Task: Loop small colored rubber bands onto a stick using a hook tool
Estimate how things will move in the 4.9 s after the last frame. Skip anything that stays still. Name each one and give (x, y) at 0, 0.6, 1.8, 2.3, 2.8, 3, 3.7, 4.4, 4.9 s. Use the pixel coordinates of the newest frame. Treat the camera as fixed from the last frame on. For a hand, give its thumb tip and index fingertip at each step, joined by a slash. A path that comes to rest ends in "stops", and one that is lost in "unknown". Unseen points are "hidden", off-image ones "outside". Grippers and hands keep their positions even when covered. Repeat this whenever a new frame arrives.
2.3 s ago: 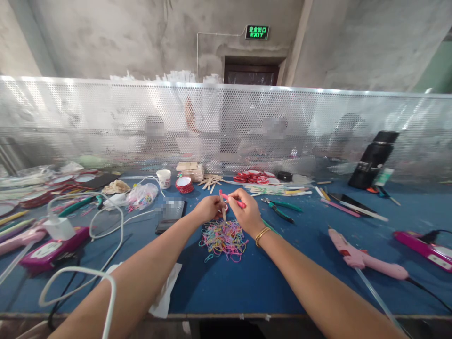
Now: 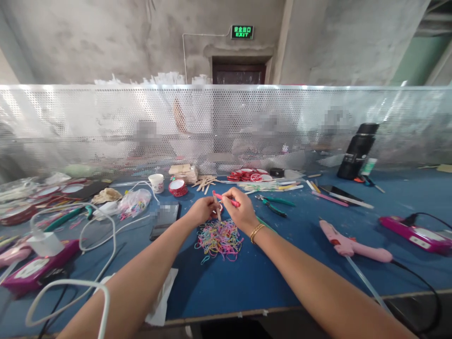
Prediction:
pink hook tool: (227, 200) (230, 196) (234, 192) (231, 197) stops
right hand: (226, 198)/(225, 202) (228, 193)/(226, 196) (232, 192)/(227, 190) (228, 196)/(227, 196) (228, 196)/(228, 200) stops

